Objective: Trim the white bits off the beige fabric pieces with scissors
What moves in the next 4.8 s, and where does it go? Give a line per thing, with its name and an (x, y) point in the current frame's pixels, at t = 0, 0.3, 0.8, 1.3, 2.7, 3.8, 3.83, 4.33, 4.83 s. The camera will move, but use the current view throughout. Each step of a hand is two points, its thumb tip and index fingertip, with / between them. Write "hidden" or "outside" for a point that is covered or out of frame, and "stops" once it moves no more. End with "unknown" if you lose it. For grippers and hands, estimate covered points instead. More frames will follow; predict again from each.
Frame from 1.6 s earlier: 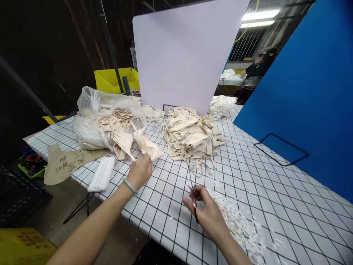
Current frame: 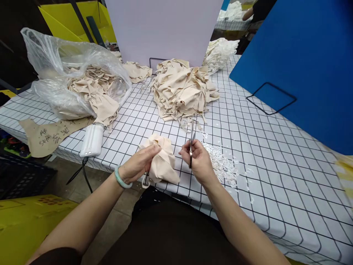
metal scissors: (191, 146) (178, 150) (176, 160) (188, 162) (172, 144) (197, 176) (197, 176) (210, 179) (241, 167)
beige fabric piece: (161, 158) (164, 159) (158, 149) (159, 149) (164, 150) (165, 158) (165, 158) (174, 159) (174, 171)
left hand: (164, 149)/(166, 149) (163, 156)/(163, 148) (167, 157)/(166, 168) (175, 158)/(176, 171) (170, 148)/(177, 159) (188, 166)/(195, 178) (188, 166)/(194, 179) (207, 168)/(209, 180) (154, 155)/(160, 154)
right hand: (177, 153)/(186, 147) (172, 154)/(176, 147) (170, 165)/(177, 156) (172, 168)/(179, 160) (159, 161)/(161, 156) (183, 185)/(198, 187) (184, 185)/(198, 188) (199, 181)/(213, 194) (222, 169)/(236, 171)

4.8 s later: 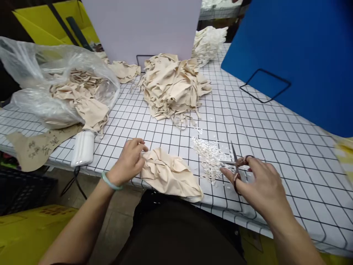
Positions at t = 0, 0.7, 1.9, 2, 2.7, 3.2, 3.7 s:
metal scissors: (237, 163) hidden (183, 177) (185, 178) (185, 178) (193, 178) (187, 180)
beige fabric piece: (168, 174) (156, 172) (151, 166) (154, 166) (156, 164) (161, 163) (166, 171)
left hand: (146, 159)/(152, 157) (158, 163)/(158, 167) (168, 168)/(177, 178) (171, 168)/(180, 179) (175, 172)/(184, 178) (187, 171)/(190, 182) (160, 177)/(160, 162)

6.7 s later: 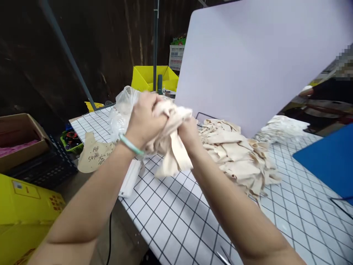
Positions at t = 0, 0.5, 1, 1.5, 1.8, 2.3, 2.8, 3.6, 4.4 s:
metal scissors: (226, 258) (226, 258) (226, 258) (226, 258) (226, 258) (226, 258) (226, 258) outside outside
bunch of beige fabric pieces: (168, 132) (164, 189) (160, 178) (161, 173) stops
beige fabric piece: hidden hidden (200, 198) (218, 230) outside outside outside outside outside
left hand: (164, 112)/(164, 110) (186, 212)/(191, 184) (185, 212)/(181, 199) (245, 258)/(245, 252) outside outside outside outside outside
right hand: (168, 119)/(164, 116) (198, 207)/(193, 197) (222, 199)/(216, 200) (267, 252)/(250, 251) outside outside/(241, 253) outside outside outside

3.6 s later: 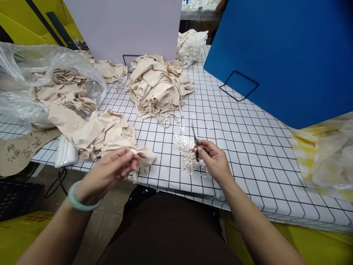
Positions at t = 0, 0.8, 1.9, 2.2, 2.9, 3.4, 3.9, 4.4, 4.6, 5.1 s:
metal scissors: (196, 143) (170, 158) (181, 173) (181, 172) (190, 173) (200, 163) (177, 136) (203, 129) (174, 139) (173, 141)
beige fabric piece: (141, 158) (128, 152) (143, 150) (144, 150) (148, 151) (142, 153) (154, 161) (165, 154) (154, 154) (147, 162)
left hand: (136, 154)/(139, 159) (160, 156)/(167, 163) (171, 158)/(175, 168) (173, 159)/(175, 171) (183, 160)/(185, 169) (170, 165)/(170, 166) (158, 132)/(162, 131) (134, 154)/(139, 152) (136, 146)/(132, 154) (143, 150)/(148, 157)
right hand: (199, 147)/(195, 142) (156, 167)/(164, 160) (173, 179)/(188, 181) (173, 178)/(188, 182) (183, 174)/(196, 184) (180, 167)/(187, 165) (161, 143)/(170, 139) (181, 132)/(191, 132) (160, 143)/(168, 135) (153, 147)/(160, 142)

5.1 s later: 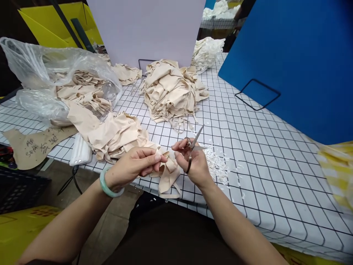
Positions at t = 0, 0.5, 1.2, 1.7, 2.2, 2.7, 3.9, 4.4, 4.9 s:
metal scissors: (191, 148) (179, 156) (184, 167) (203, 178) (202, 179) (211, 184) (188, 74) (209, 143) (197, 159)
beige fabric piece: (167, 169) (170, 174) (173, 169) (175, 159) (175, 160) (179, 160) (171, 83) hidden hidden
left hand: (164, 157)/(167, 163) (169, 154)/(176, 168) (173, 150)/(180, 163) (196, 164)/(197, 179) (198, 167)/(200, 181) (208, 173)/(209, 186) (164, 81)/(168, 77) (205, 164)/(200, 145) (150, 141)/(154, 144)
right hand: (171, 154)/(178, 149) (162, 166)/(169, 154) (166, 173)/(172, 167) (192, 189)/(207, 189) (190, 187)/(207, 191) (201, 186)/(218, 200) (177, 82)/(183, 80) (200, 147)/(210, 154) (183, 157)/(188, 154)

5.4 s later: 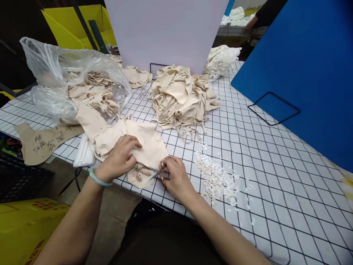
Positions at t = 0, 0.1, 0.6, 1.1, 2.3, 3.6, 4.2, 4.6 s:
metal scissors: (159, 172) (164, 164) (207, 140) (198, 154) (198, 151) (206, 189) (208, 192) (208, 193)
beige fabric piece: (146, 146) (147, 144) (172, 155) (179, 164) (185, 176) (165, 166) (170, 168) (172, 169)
left hand: (133, 156)/(143, 150) (136, 158)/(145, 152) (174, 131)/(171, 138) (176, 162)/(176, 156) (184, 180)/(182, 186) (195, 177)/(198, 189) (201, 181)/(205, 192) (202, 184)/(207, 196)
right hand: (167, 176)/(164, 171) (170, 170)/(168, 167) (195, 140)/(202, 139) (184, 161)/(191, 154) (188, 165)/(190, 160) (190, 198)/(208, 202) (191, 199)/(212, 207) (193, 199)/(215, 210)

